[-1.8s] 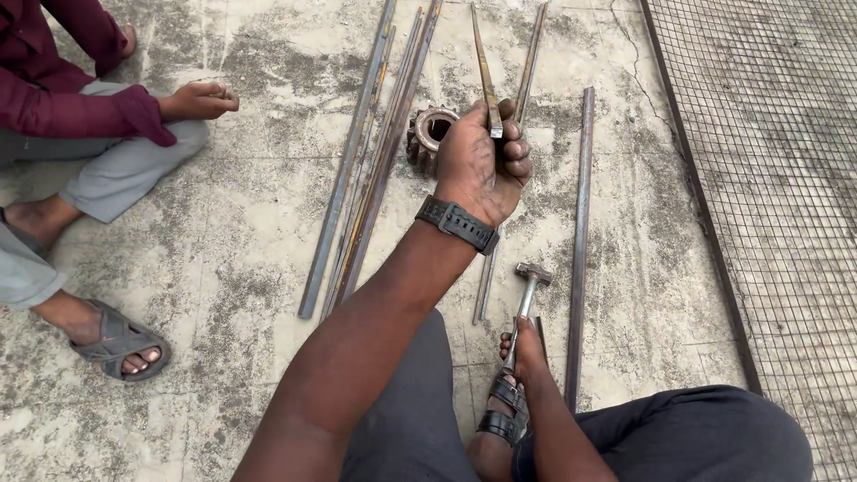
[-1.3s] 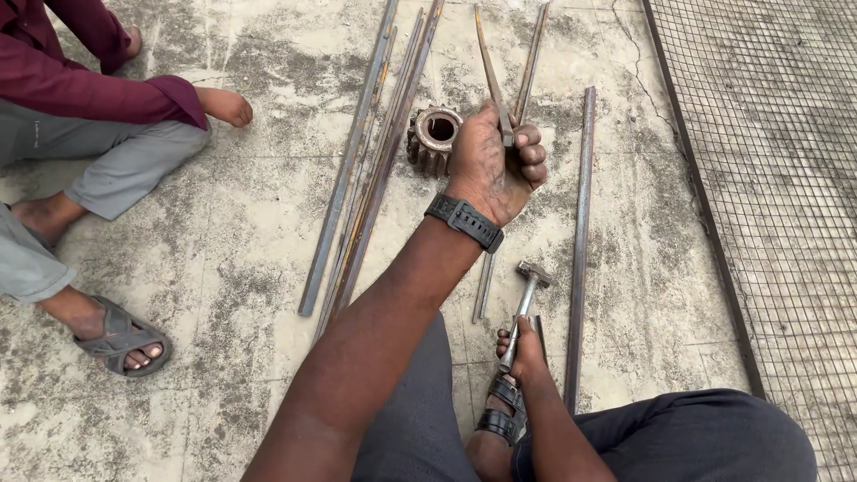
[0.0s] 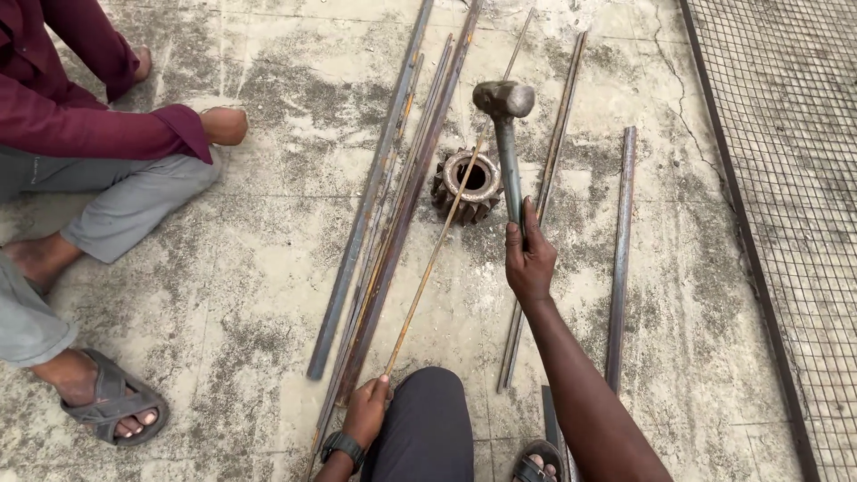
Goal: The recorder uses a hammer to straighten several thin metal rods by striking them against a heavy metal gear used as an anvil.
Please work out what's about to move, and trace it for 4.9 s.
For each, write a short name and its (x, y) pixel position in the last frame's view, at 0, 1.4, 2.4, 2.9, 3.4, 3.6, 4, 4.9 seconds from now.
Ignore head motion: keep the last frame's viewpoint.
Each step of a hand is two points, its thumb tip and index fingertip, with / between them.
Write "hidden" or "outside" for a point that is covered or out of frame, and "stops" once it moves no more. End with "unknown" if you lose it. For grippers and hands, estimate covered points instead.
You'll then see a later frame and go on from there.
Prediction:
metal-handled hammer: (508, 158) (523, 281) (503, 194) (536, 162) (514, 312) (493, 282) (497, 296) (510, 338)
thin rusty metal rod: (455, 204) (507, 272) (471, 184) (481, 208) (502, 260) (530, 325) (570, 295) (449, 297)
left hand: (383, 375)/(387, 399) (480, 318)/(527, 357) (415, 329)/(420, 346) unknown
right hand: (509, 226)/(529, 199) (496, 386)/(506, 365) (504, 248)/(517, 230) (528, 231)/(551, 207) (516, 350)/(527, 336) (502, 371)/(509, 364) (505, 374)/(510, 366) (506, 380)/(515, 373)

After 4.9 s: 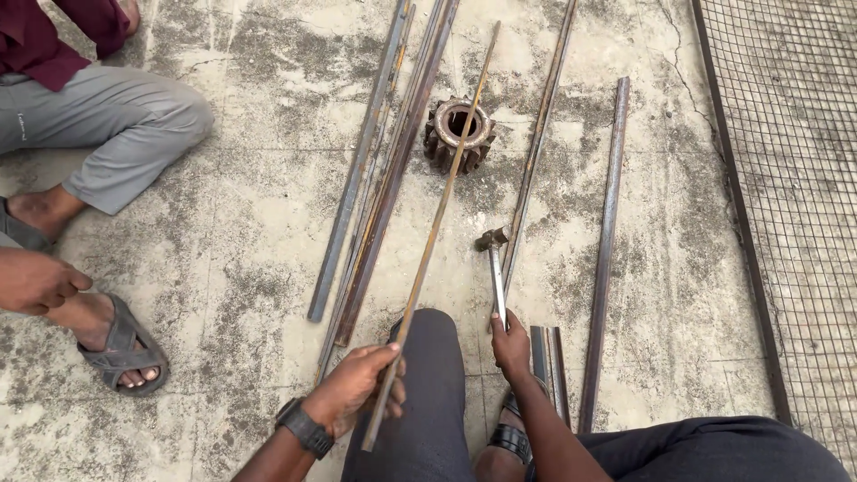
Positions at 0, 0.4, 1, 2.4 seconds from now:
metal-handled hammer: (498, 278) (513, 179) (507, 159) (492, 268)
thin rusty metal rod: (437, 228) (431, 215) (427, 206) (457, 146)
right hand: (494, 315)/(503, 310) (505, 246)/(526, 224) (503, 211)/(517, 196) (488, 315)/(490, 331)

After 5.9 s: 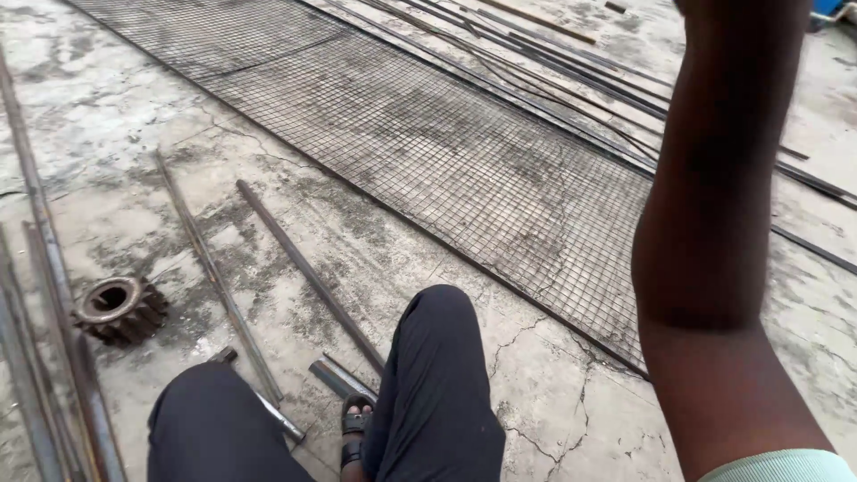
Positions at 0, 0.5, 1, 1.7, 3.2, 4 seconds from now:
thin rusty metal rod: (218, 278) (218, 278) (218, 278) (259, 272) (158, 249) (145, 252)

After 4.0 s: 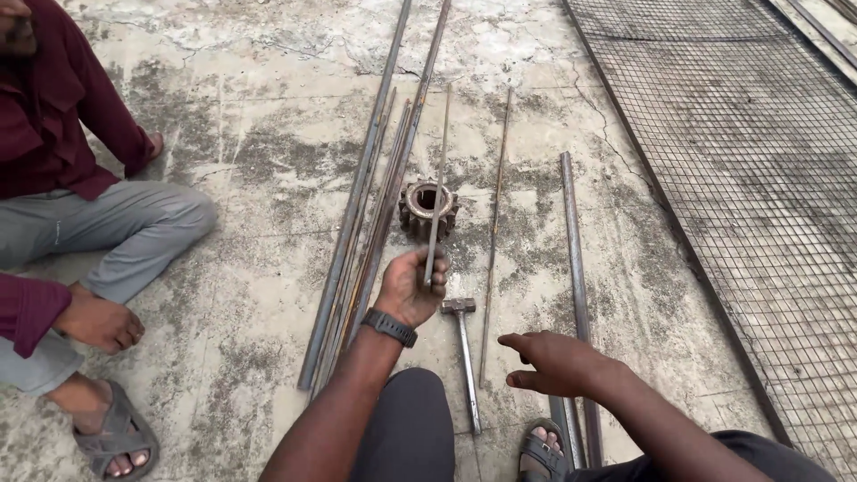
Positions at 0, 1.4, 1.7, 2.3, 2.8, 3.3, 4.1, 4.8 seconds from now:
metal-handled hammer: (466, 355) (462, 353) (470, 284) (454, 226) (471, 334) (480, 347) (478, 362) (488, 322)
thin rusty metal rod: (439, 187) (394, 183) (413, 163) (414, 154) (421, 194) (459, 154) (470, 153) (423, 180)
left hand: (428, 246)/(436, 254) (396, 329)/(403, 348) (415, 262)/(419, 287) (418, 249)/(423, 271) (433, 313)/(436, 321) (469, 174)/(486, 183) (466, 170)/(492, 185) (397, 313)/(402, 334)
right hand: (513, 386)/(505, 340) (460, 380)/(459, 401) (472, 329)/(472, 347) (457, 263)/(465, 284) (474, 366)/(486, 384) (484, 370)/(497, 390) (479, 381)/(491, 400) (491, 359)/(491, 383)

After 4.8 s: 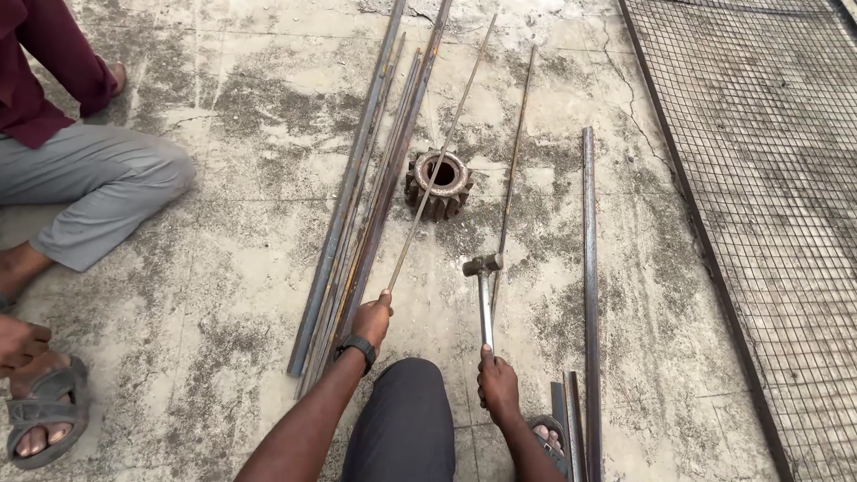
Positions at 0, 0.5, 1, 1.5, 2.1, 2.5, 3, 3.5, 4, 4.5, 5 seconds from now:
metal-handled hammer: (485, 311) (469, 193) (478, 173) (476, 268) (472, 329) (473, 331) (473, 333) (485, 273) (457, 204) (470, 326) (479, 361)
thin rusty metal rod: (442, 158) (445, 142) (438, 162) (422, 210) (487, 150) (485, 142) (439, 208) (409, 254) (403, 277) (413, 312) (537, 318)
left hand: (387, 292)/(391, 315) (415, 248)/(418, 276) (393, 299)/(397, 327) (387, 324)/(396, 338) (484, 172)/(506, 192) (483, 167)/(527, 173) (431, 257)/(442, 267) (329, 449)/(329, 467) outside (380, 421)/(395, 417) (515, 308)/(550, 313)
right hand: (485, 350)/(482, 375) (467, 240)/(473, 258) (472, 221)/(476, 238) (474, 303)/(480, 324) (473, 362)/(484, 380) (469, 359)/(477, 385) (469, 367)/(476, 391) (487, 322)/(485, 346) (457, 242)/(464, 265) (470, 359)/(481, 382) (473, 364)/(474, 391)

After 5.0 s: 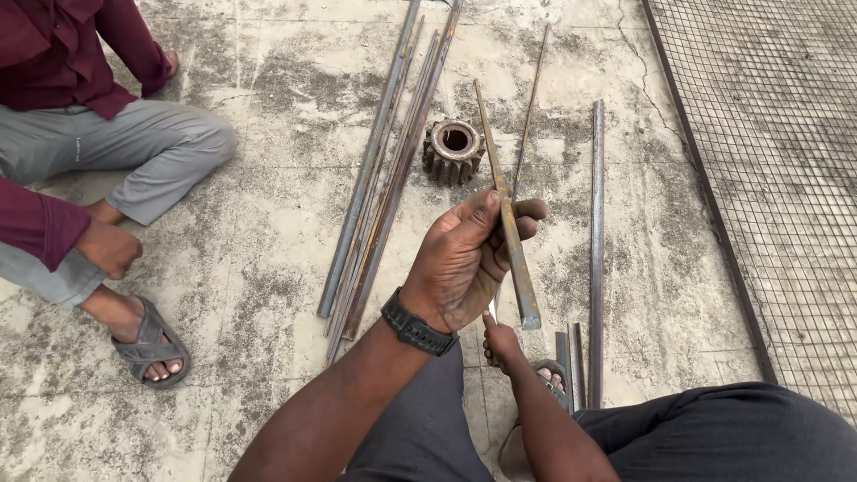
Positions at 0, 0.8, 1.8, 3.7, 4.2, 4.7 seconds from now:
metal-handled hammer: (491, 311) hidden (511, 180) (564, 290) (591, 314) (594, 309)
thin rusty metal rod: (505, 204) (490, 229) (467, 121) (410, 206) hidden hidden
thin rusty metal rod: (521, 154) (521, 154) (521, 154) (521, 154) (539, 165) (555, 176)
left hand: (488, 196)/(515, 199) (477, 198)/(494, 209) (446, 193)/(451, 210) (366, 325)/(351, 315) unknown
right hand: (486, 313)/(487, 337) (489, 317)/(483, 341) (498, 226)/(497, 241) (587, 288)/(590, 292) (599, 287)/(598, 287) (610, 291)/(617, 306)

